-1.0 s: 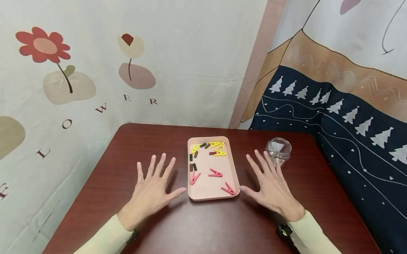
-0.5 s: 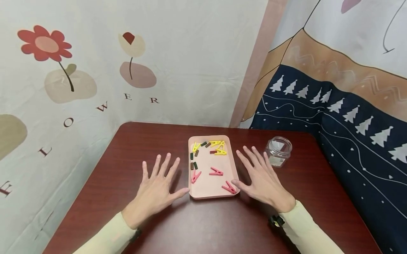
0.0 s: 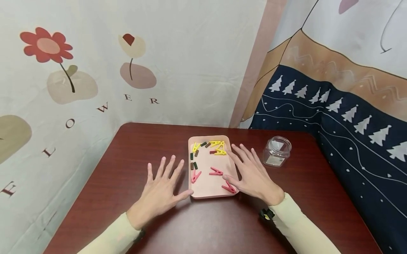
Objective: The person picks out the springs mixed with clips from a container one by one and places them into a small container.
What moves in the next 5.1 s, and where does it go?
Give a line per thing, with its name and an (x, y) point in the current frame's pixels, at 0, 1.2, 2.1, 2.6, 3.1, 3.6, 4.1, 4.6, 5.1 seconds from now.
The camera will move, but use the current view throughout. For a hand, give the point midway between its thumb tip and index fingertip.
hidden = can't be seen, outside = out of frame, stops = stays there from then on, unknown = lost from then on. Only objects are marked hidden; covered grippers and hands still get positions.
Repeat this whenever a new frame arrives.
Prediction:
right hand: (220, 164) (197, 161) (189, 163) (187, 164) (187, 165) (187, 167) (187, 167) (189, 165) (192, 161)

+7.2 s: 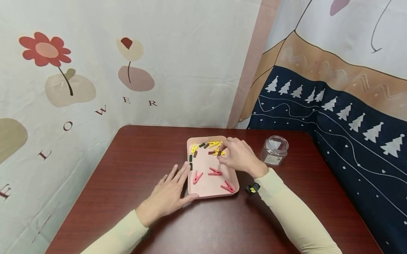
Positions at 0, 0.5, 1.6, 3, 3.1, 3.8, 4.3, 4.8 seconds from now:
brown spring: (219, 153) (223, 152) (229, 149) (250, 143) (252, 143) (259, 141) (264, 139) (269, 139)
right hand: (214, 156) (217, 156) (225, 151) (247, 145) (248, 144) (256, 142) (261, 141) (266, 140)

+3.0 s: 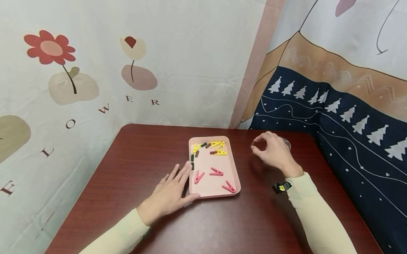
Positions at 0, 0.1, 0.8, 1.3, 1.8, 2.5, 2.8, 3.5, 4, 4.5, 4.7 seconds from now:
brown spring: (252, 143) (254, 143) (261, 142) (266, 140) (272, 140) (275, 140) (276, 140) hidden hidden hidden hidden
right hand: (249, 145) (250, 145) (258, 142) (263, 142) (268, 141) stops

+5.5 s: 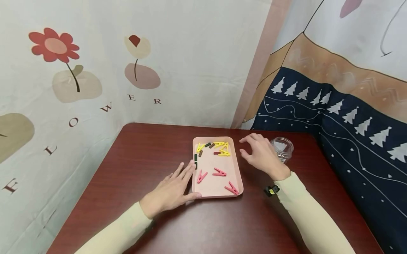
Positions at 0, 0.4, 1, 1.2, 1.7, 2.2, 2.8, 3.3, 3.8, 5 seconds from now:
red spring: (216, 153) (216, 153) (216, 153) (216, 153) (216, 153) (216, 152) (216, 151) (216, 150) (219, 148) (230, 150)
right hand: (236, 147) (226, 148) (215, 149) (212, 151) (209, 153) (208, 155) (208, 155) (207, 153) (208, 151) (222, 153)

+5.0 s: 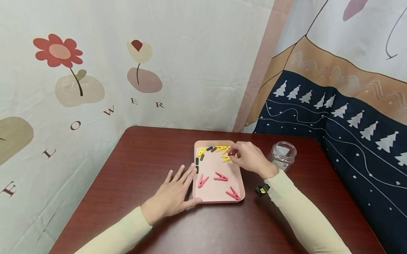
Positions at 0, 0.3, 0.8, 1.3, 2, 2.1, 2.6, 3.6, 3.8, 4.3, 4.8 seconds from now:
red spring: (231, 154) (234, 154) (237, 154) (245, 151) (256, 146) (258, 145) (264, 143) (281, 143) (282, 143) hidden hidden
right hand: (224, 157) (226, 157) (230, 156) (239, 155) (249, 148) (251, 147) (257, 144) (277, 143) stops

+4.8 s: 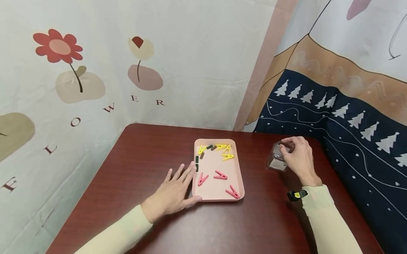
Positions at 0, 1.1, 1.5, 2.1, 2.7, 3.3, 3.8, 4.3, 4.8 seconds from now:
dark green spring: (197, 168) (197, 168) (197, 168) (197, 168) (197, 168) (197, 168) (198, 167) (201, 164) (209, 161)
right hand: (278, 144) (268, 146) (258, 147) (235, 153) (199, 162) (191, 168) (192, 170) (194, 165) (202, 162)

